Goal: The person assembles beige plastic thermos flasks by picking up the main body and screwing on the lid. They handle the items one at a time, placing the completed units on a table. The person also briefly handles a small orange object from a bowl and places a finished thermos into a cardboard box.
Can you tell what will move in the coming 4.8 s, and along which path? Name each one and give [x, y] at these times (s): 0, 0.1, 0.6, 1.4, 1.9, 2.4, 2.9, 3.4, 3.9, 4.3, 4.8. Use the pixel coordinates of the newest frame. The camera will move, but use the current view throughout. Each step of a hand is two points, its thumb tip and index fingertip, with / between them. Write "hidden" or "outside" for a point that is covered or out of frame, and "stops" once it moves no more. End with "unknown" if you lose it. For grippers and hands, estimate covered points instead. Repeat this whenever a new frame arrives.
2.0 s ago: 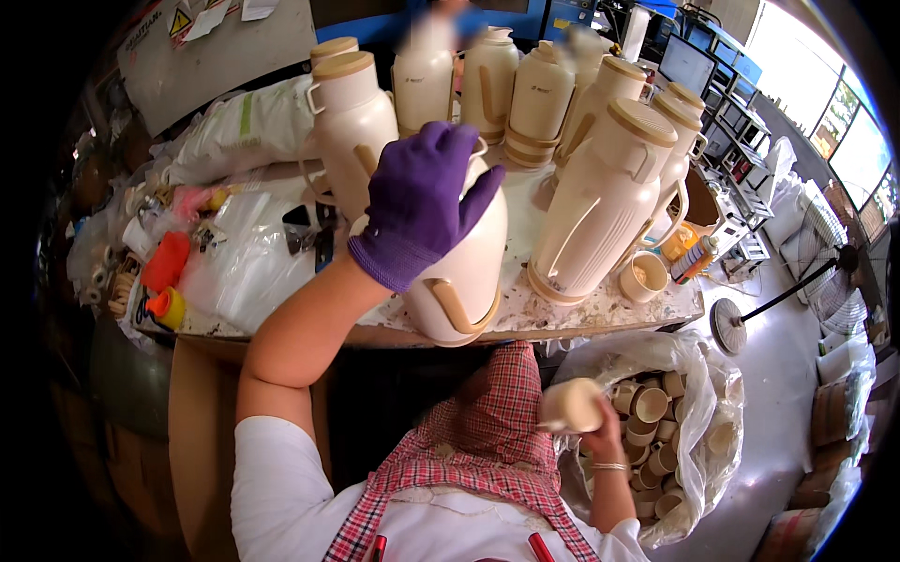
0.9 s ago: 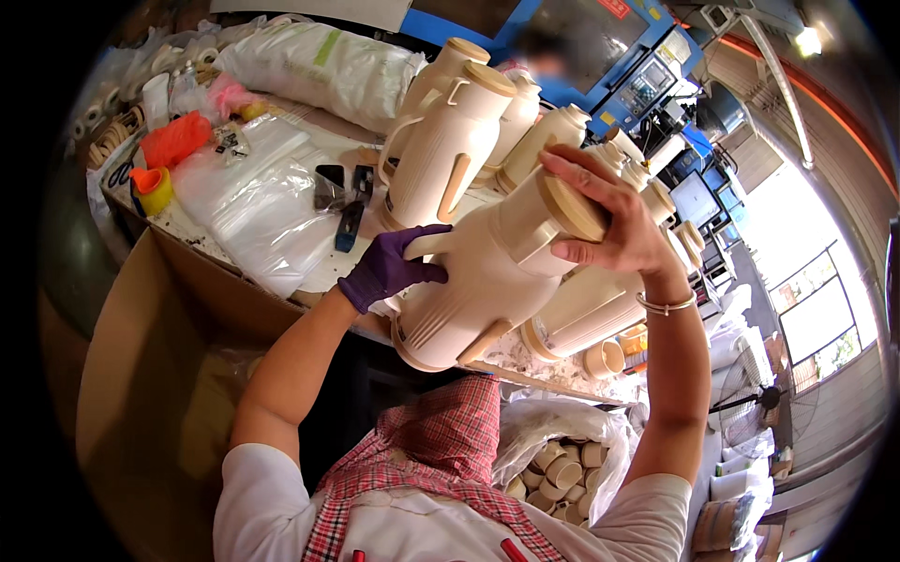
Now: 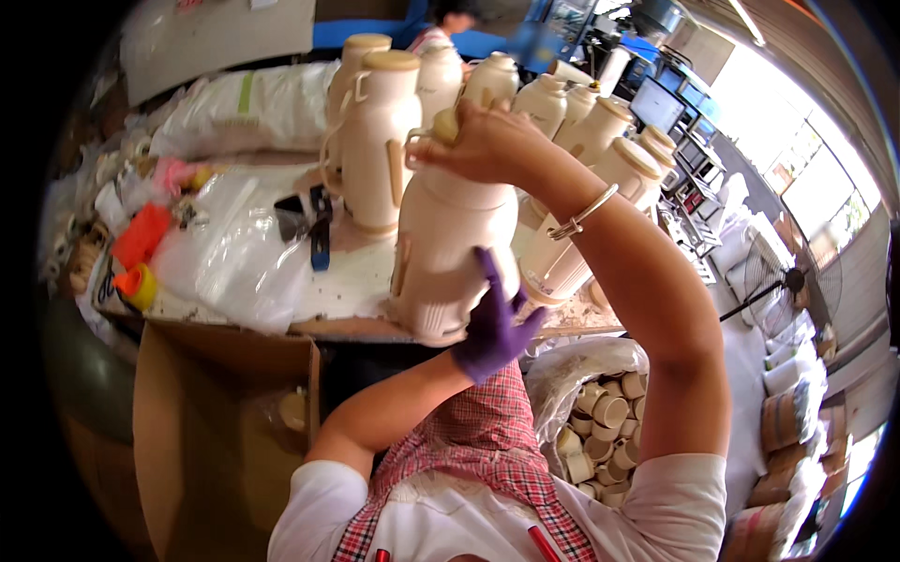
beige thermos body: [453, 256] [464, 255] [590, 333] [567, 167] stops
beige cup lid with tan top: [457, 148] [488, 156] [618, 199] [587, 117] stops
beige thermos body: [539, 110] [539, 110] [539, 110] [539, 110] [533, 116] [518, 121] [483, 265] [430, 413] [457, 410] [474, 241] [456, 248]
beige cup lid with tan top: hidden hidden hidden hidden hidden hidden hidden [606, 410] [536, 430] [559, 362] [487, 152]
left hand: [534, 318]/[469, 258] [466, 318]/[422, 259] [395, 326]/[384, 277] [520, 187]/[516, 174] [550, 96]/[551, 70] [508, 85]/[490, 89] [462, 130]/[436, 108] [361, 236]/[369, 215] [424, 425]/[419, 398] [410, 290]/[382, 266] [424, 249]/[405, 238]
right hand: [421, 139]/[473, 108] [459, 120]/[493, 105] [557, 255]/[573, 176] [595, 303]/[608, 290] [550, 338]/[565, 322] [543, 332]/[553, 314] [567, 405]/[576, 400] [600, 415]/[603, 409] [540, 412]/[529, 405] [570, 369]/[585, 331] [481, 163]/[473, 82]

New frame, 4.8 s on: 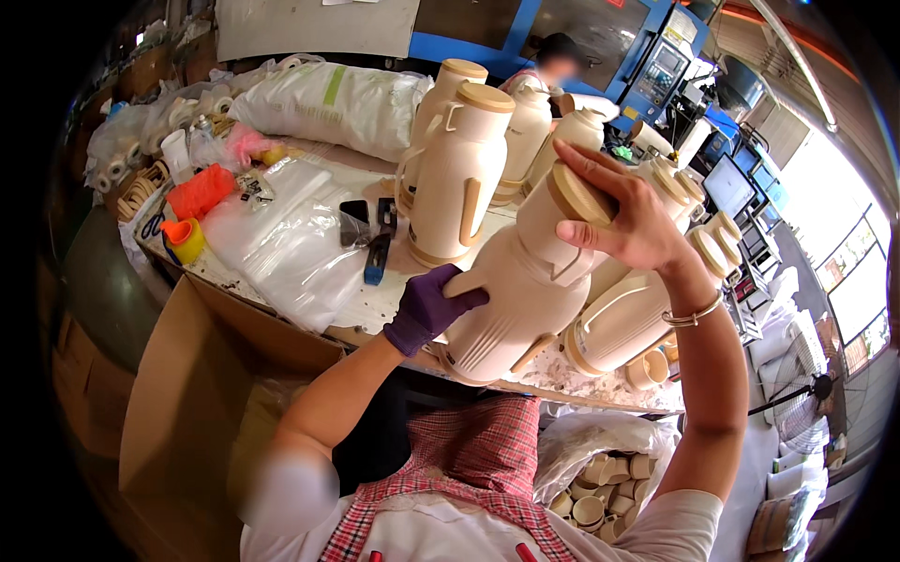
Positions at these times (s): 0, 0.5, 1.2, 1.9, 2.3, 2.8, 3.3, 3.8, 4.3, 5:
beige thermos body: [513, 302] [516, 297] [507, 331] [484, 449] [474, 471] [555, 373] [560, 275] [541, 206] stops
beige cup lid with tan top: [565, 214] [564, 225] [564, 260] [521, 376] [588, 410] [612, 272] [608, 207] [582, 141] stops
left hand: [482, 296]/[467, 280] [485, 314]/[473, 265] [501, 326]/[485, 275] [426, 409]/[440, 345] [421, 434]/[440, 380] [526, 426]/[517, 344] [535, 290]/[522, 246] [491, 292]/[492, 269] [424, 373]/[430, 356] [393, 407]/[399, 390]
right hand: [562, 237]/[570, 148] [557, 241]/[555, 167] [545, 279]/[579, 199] [611, 428]/[560, 295] [582, 459]/[585, 325] [547, 321]/[603, 275] [628, 338]/[659, 339] [605, 352]/[636, 348] [632, 335]/[655, 333] [598, 322]/[618, 296]

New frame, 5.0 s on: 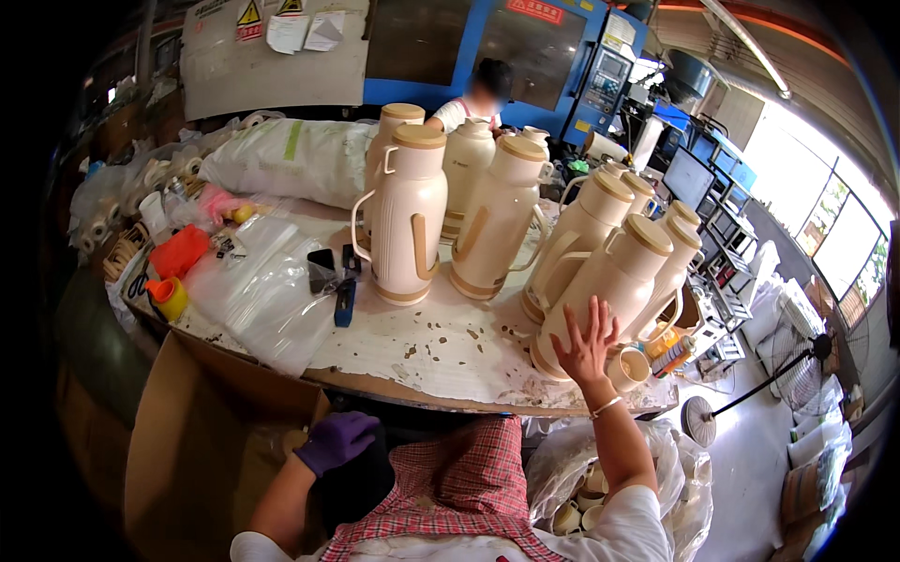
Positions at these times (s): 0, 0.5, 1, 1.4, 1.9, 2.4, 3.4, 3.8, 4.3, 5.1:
beige thermos body: [492, 235] [492, 235] [494, 229] [540, 215] [552, 212] stops
beige cup lid with tan top: [517, 160] [517, 160] [519, 161] [563, 161] [583, 161] stops
beige thermos body: [465, 176] [465, 176] [465, 176] [465, 176] [485, 183] [489, 239] [442, 395] [479, 419] [443, 406] [468, 442]
beige cup lid with tan top: hidden hidden hidden hidden hidden hidden [593, 509] [523, 454] [506, 452] [551, 384]
left hand: [374, 439]/[377, 422] [425, 414]/[432, 400] [474, 293]/[453, 261] [513, 247]/[505, 223] [497, 139]/[485, 114] [443, 173]/[456, 165] [434, 323]/[436, 330] [497, 335]/[497, 339] [418, 383]/[387, 332] [451, 426]/[461, 397]
right hand: [566, 333]/[580, 303] [536, 328]/[546, 300] [519, 260]/[537, 238] [547, 390]/[559, 370] [541, 406]/[547, 390] [582, 426]/[588, 419] [600, 506]/[604, 498] [548, 432]/[532, 432] [509, 452]/[528, 429] [574, 427]/[563, 332]

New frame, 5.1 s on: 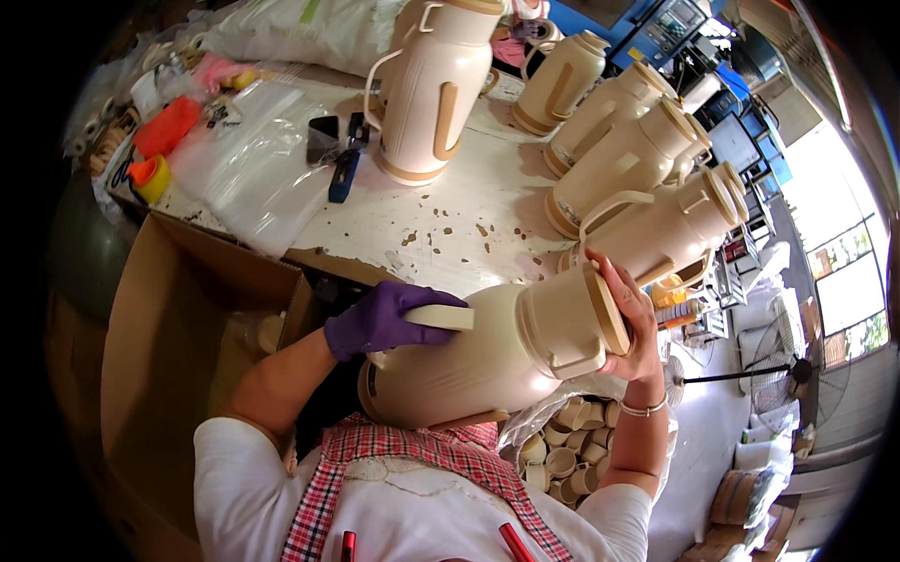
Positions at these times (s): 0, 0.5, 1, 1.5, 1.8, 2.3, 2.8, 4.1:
beige thermos body: [457, 358] [448, 365] [448, 370] [418, 411] [406, 406] [429, 332] [360, 148] [389, 138]
beige cup lid with tan top: [574, 318] [582, 326] [568, 334] [579, 393] [530, 382] [494, 200] [363, 39] [420, 33]
beige thermos body: [558, 83] [558, 83] [558, 83] [558, 83] [558, 83] [558, 83] [558, 83] [520, 206]
left hand: [445, 340]/[461, 308] [454, 347]/[473, 314] [475, 408]/[485, 344] [366, 362]/[392, 320] [369, 398]/[393, 364] [447, 401]/[463, 371] [366, 197]/[356, 127] [496, 242]/[481, 165]
right hand: [588, 375]/[599, 260] [601, 374]/[614, 265] [571, 340]/[592, 290] [632, 404]/[535, 268] [521, 425]/[530, 280] [444, 310]/[531, 216] [486, 165]/[514, 134] [573, 359]/[576, 347]

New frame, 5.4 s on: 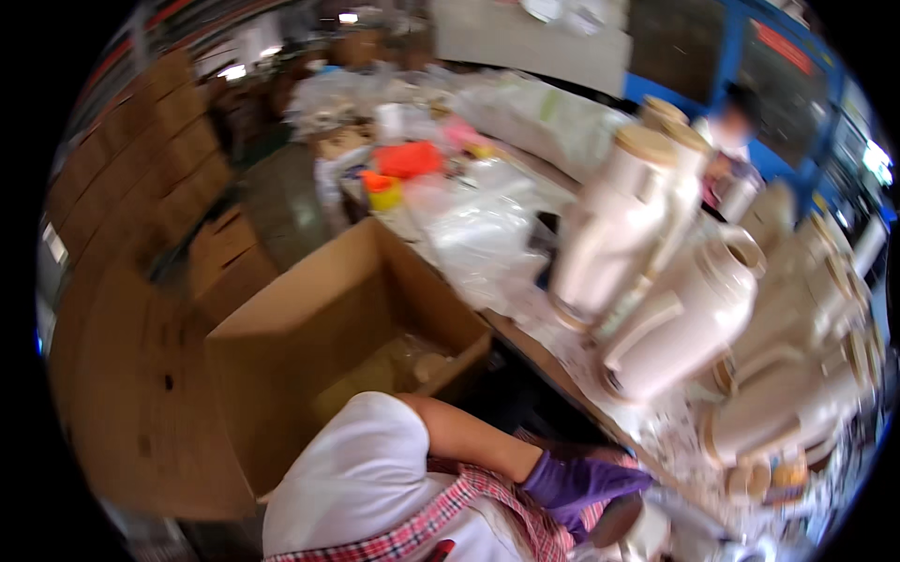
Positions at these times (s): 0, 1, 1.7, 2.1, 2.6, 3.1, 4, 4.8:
beige thermos body: [685, 316] [655, 341] [654, 336] [573, 457] [583, 448] [558, 412] [715, 347] [732, 352]
beige cup lid with tan top: [630, 530] [732, 265] [714, 262] [654, 380] [675, 369] [632, 293] [781, 271] [792, 290]
left hand: [597, 531]/[648, 484] [628, 323]/[643, 284] [667, 475]/[683, 376] [520, 390]/[565, 362] [543, 551]/[605, 475] [533, 428]/[555, 359] [688, 386]/[710, 332] [507, 430]/[521, 427]
right hand: [565, 493]/[625, 461] [727, 301]/[739, 201] [683, 261]/[750, 225] [695, 467]/[675, 322] [624, 411]/[684, 425] [623, 371]/[645, 357] [649, 504]/[649, 501] [754, 473]/[756, 473]

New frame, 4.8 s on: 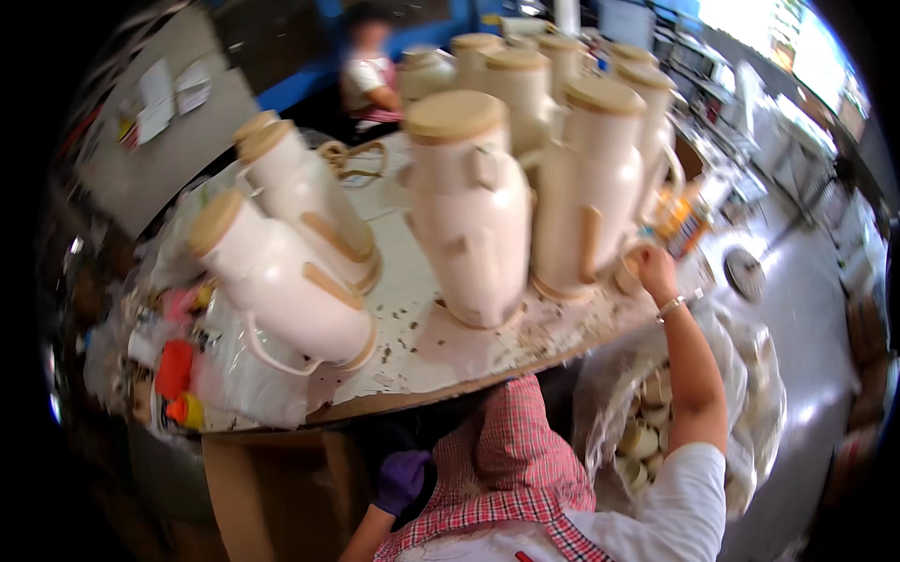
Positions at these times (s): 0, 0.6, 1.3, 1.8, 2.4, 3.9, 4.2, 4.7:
small orange piece: hidden hidden [618, 270] [611, 276] [608, 285] hidden hidden [640, 284]
left hand: [424, 464]/[426, 453] [436, 458]/[439, 452] [432, 455]/[437, 447] [610, 333]/[615, 289] [608, 330]/[616, 288] [628, 305]/[618, 284] [623, 305]/[617, 281] [626, 300]/[613, 274]
right hand: [637, 255]/[639, 252] [622, 272]/[621, 263] [616, 275]/[618, 265] [610, 280]/[611, 272] [607, 284]/[619, 278] [615, 292]/[624, 286] [616, 295]/[623, 284] [653, 278]/[647, 276]

